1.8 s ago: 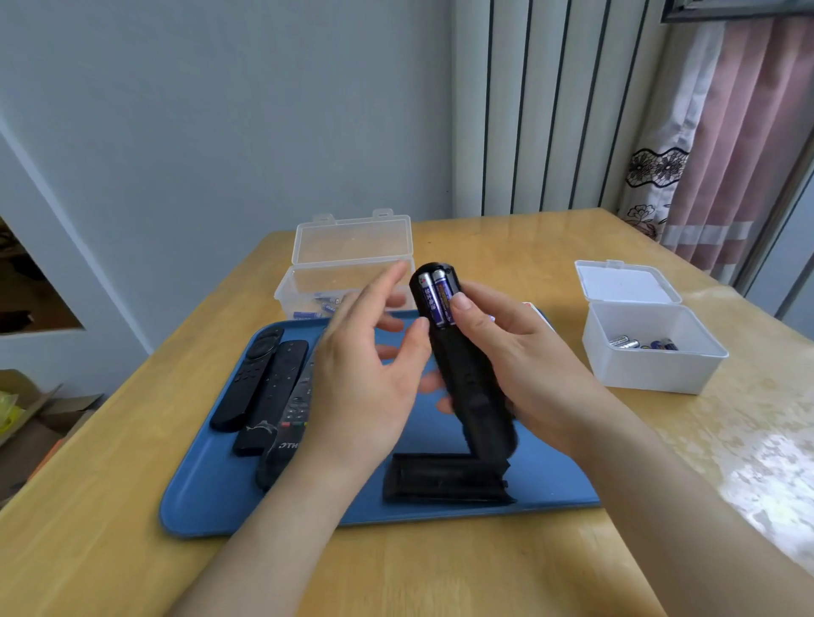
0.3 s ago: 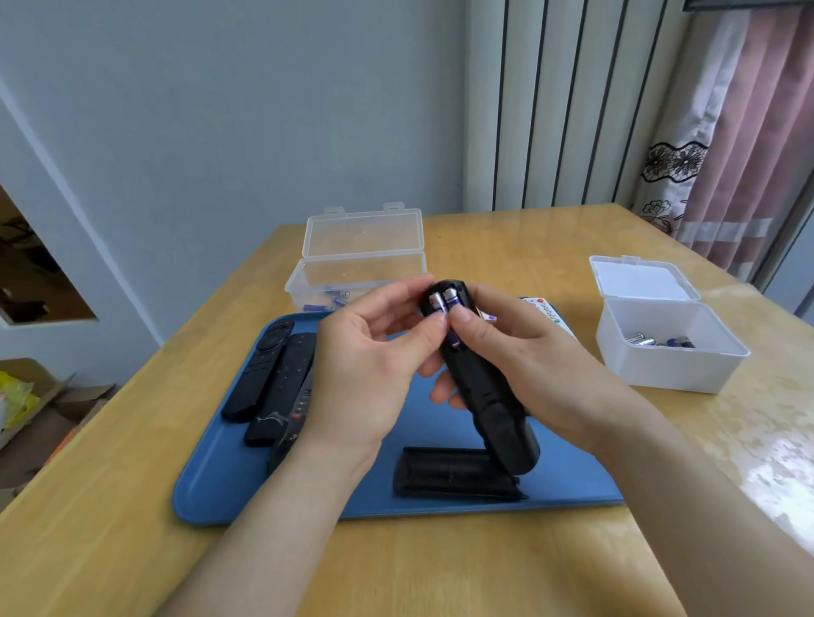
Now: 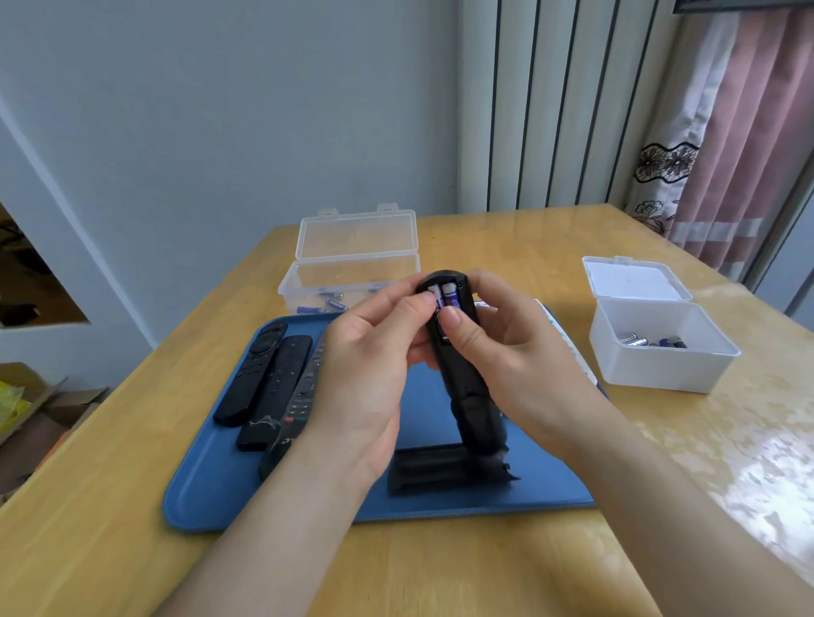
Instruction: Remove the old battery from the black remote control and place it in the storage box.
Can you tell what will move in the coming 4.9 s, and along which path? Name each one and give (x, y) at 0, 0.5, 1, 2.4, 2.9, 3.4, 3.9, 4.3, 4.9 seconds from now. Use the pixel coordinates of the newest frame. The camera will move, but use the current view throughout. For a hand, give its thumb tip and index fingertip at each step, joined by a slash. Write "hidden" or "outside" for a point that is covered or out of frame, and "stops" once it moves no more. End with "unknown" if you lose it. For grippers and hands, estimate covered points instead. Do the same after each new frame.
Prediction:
slim black remote control: (464, 364) (461, 342) (455, 348) (461, 317) (494, 288) (491, 292) (487, 295) (468, 309) (503, 303)
purple and silver battery: (452, 298) (460, 287) (454, 299) (413, 315) (436, 324) hidden hidden hidden (453, 320)
left hand: (430, 298)/(455, 281) (452, 277)/(470, 258) (442, 289)/(479, 264) (399, 288)/(399, 326) (455, 312)/(455, 327) (439, 320)/(451, 350) (444, 327)/(461, 349) (430, 338)/(430, 366) (457, 319)/(466, 305)
right hand: (441, 309)/(421, 299) (447, 306)/(437, 274) (438, 313)/(430, 288) (507, 311)/(489, 301) (481, 287)/(453, 288) (467, 296)/(441, 289) (462, 305)/(440, 297) (443, 311)/(432, 321) (483, 291)/(467, 313)

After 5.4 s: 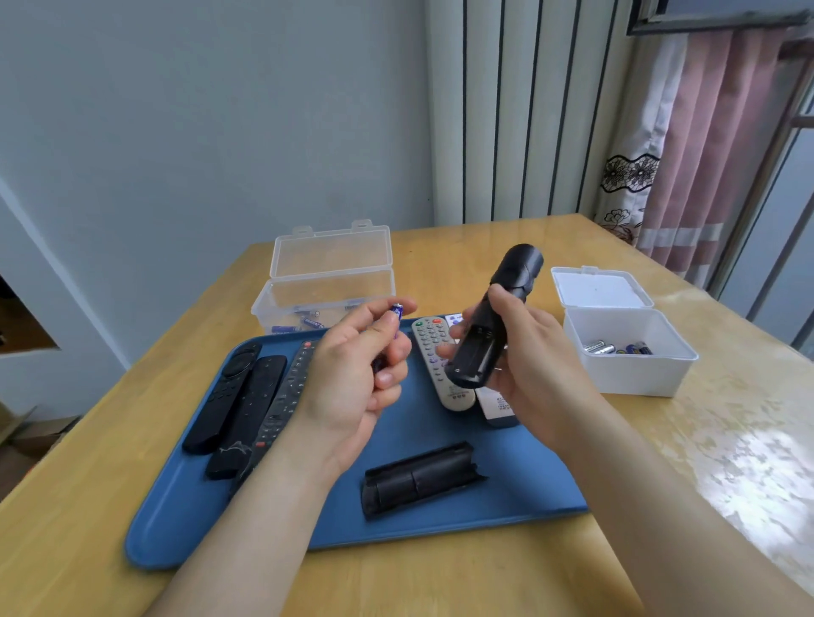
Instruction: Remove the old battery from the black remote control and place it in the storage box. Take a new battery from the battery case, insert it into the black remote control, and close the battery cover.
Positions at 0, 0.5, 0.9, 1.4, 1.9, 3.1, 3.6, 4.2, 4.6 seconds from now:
slim black remote control: (495, 317) (661, 239) (617, 255) (460, 321) (454, 323) (472, 324) (479, 324) (462, 336) (457, 324)
purple and silver battery: hidden hidden hidden hidden hidden (366, 272) (419, 326) (415, 357) (439, 356)
left hand: (396, 317)/(419, 304) (571, 257)/(570, 266) (571, 305)/(614, 294) (339, 289)/(338, 314) (385, 288)/(370, 324) (356, 269)/(376, 274) (435, 325)/(450, 319) (440, 385)/(421, 334) (456, 376)/(448, 332)
right hand: (486, 290)/(463, 315) (633, 254)/(624, 276) (593, 280)/(581, 279) (448, 322)/(444, 349) (442, 329)/(440, 359) (455, 320)/(447, 336) (438, 320)/(439, 308) (463, 303)/(414, 324) (462, 296)/(415, 306)

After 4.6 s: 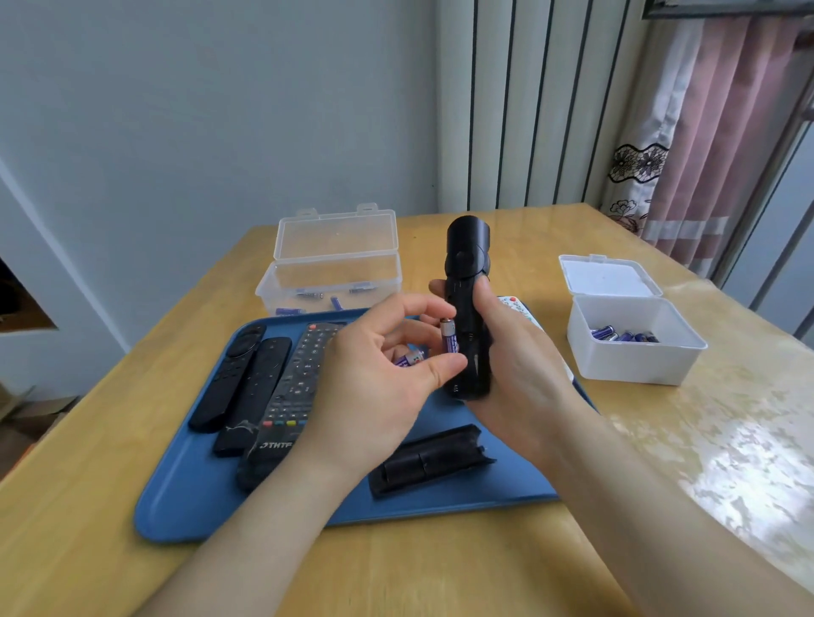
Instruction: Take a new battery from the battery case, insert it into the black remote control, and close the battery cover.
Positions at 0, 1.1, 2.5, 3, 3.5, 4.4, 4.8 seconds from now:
slim black remote control: (467, 308) (484, 308) (471, 325) (485, 314) (475, 312) (442, 294) (441, 316)
purple and silver battery: (450, 338) (467, 352) (461, 363) (471, 343) (460, 344) (435, 339) (429, 364)
purple and silver battery: (408, 360) hidden (421, 328) (471, 373) (470, 358) (448, 344) (443, 376)
left hand: (467, 359)/(461, 315) (451, 352)/(464, 332) (445, 332)/(446, 315) (485, 380)/(486, 354) (478, 376)/(478, 343) (470, 366)/(449, 322) (448, 381)/(439, 354)
right hand: (473, 280)/(425, 289) (456, 303)/(446, 295) (476, 290)/(442, 303) (492, 286)/(438, 300) (487, 291)/(452, 283) (431, 323)/(415, 283) (425, 367)/(407, 315)

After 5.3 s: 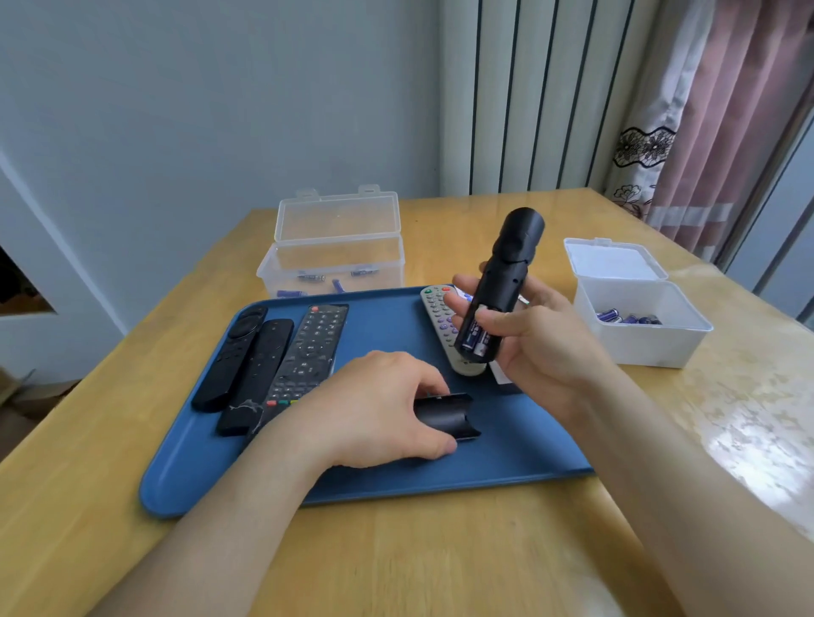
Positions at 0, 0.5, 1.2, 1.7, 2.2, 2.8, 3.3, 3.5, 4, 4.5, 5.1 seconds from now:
slim black remote control: (500, 285) (494, 275) (471, 319) (451, 318) (468, 311) (450, 294) (457, 308) (449, 308) (421, 325) (449, 307) (420, 335)
long curved black battery cover: (430, 420) (423, 344) (453, 359) (447, 359) (467, 357) (453, 336) (460, 344) (459, 341) (430, 356) (459, 341) (454, 362)
purple and silver battery: (482, 341) (473, 327) hidden hidden hidden hidden hidden hidden hidden hidden hidden
left hand: (459, 439)/(453, 412) (415, 297)/(442, 332) (469, 407)/(465, 299) (448, 400)/(454, 300) (486, 400)/(476, 298) (479, 375)/(458, 279) (483, 381)/(463, 298) (493, 403)/(462, 278) (468, 420)/(451, 279) (487, 378)/(445, 280) (380, 263)/(362, 237)
right hand: (477, 320)/(474, 271) (484, 265)/(468, 251) (462, 298)/(440, 293) (459, 296)/(426, 295) (482, 282)/(438, 288) (464, 279)/(431, 291) (470, 283)/(430, 305) (464, 283)/(428, 300) (427, 300)/(396, 317) (457, 286)/(427, 292) (424, 305)/(388, 327)

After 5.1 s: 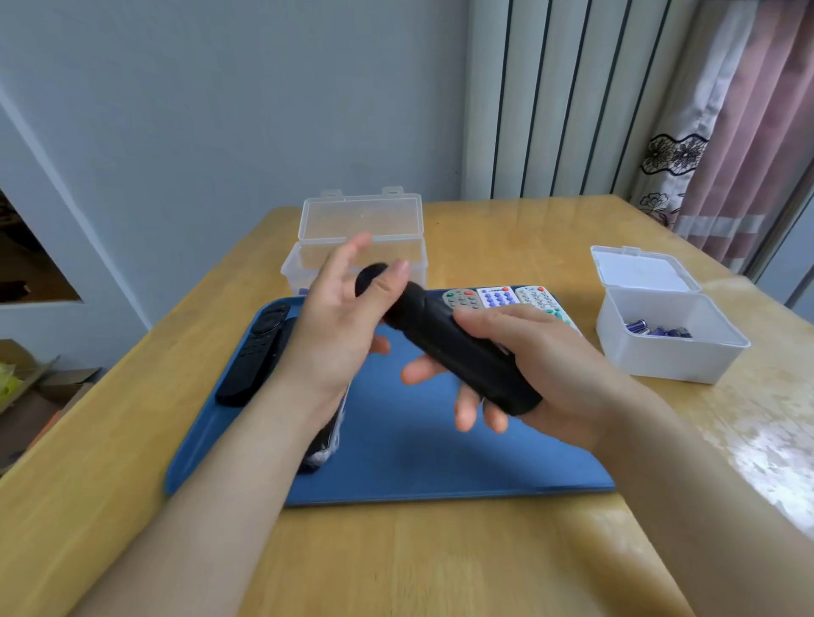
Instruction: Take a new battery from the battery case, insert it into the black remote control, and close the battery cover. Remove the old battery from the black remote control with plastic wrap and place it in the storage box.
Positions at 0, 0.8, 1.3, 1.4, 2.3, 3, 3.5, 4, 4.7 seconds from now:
slim black remote control: (448, 340) (441, 340) (460, 311) (445, 326) (440, 353) (432, 338) stops
long curved black battery cover: (486, 369) (479, 347) (490, 323) hidden hidden hidden hidden hidden hidden
black remote control in plastic wrap: (323, 426) (323, 426) (323, 426) (323, 426) (323, 426) (323, 426) (323, 376) (379, 288) (452, 302)
small flat black battery cover: hidden hidden hidden hidden hidden hidden hidden (395, 337) (458, 369)
left hand: (411, 266)/(391, 239) (388, 267)/(427, 306) (425, 291)/(413, 287) (424, 308)/(430, 298) (473, 399)/(451, 376) (407, 374)/(415, 303) (350, 351)/(334, 335) (370, 271)/(367, 246) (449, 289)/(429, 246)
right hand: (453, 310)/(415, 330) (482, 265)/(459, 310) (470, 320)/(446, 316) (454, 356)/(435, 340) (442, 418)/(428, 344) (415, 381)/(408, 340) (415, 379)/(417, 362) (411, 319)/(390, 297) (450, 327)/(411, 325)

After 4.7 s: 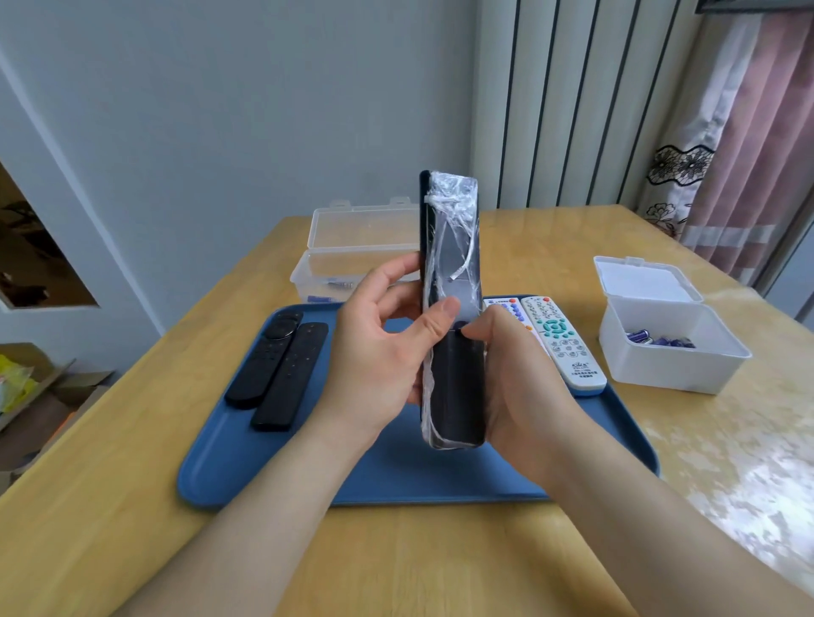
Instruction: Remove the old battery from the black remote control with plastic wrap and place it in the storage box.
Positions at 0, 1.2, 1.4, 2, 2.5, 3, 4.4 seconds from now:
black remote control in plastic wrap: (452, 310) (521, 291) (529, 289) (545, 280) (507, 306) (544, 283) (488, 303)
small flat black battery cover: (459, 375) (494, 355) (494, 355) (496, 360) (433, 300) (453, 446) (425, 474)
black and gold battery: hidden hidden hidden hidden (478, 340) (523, 322) (476, 360)
black and gold battery: hidden hidden hidden hidden (491, 340) (538, 321) (490, 360)
left hand: (452, 298)/(432, 256) (500, 389)/(499, 322) (493, 384)/(497, 330) (488, 390)/(504, 323) (454, 312)/(447, 285) (443, 459)/(487, 437) (484, 377)/(484, 338)
right hand: (452, 334)/(415, 332) (510, 325)/(473, 303) (511, 327)/(475, 306) (512, 342)/(475, 318) (494, 290)/(461, 304) (543, 261)/(494, 282) (496, 283)/(458, 323)

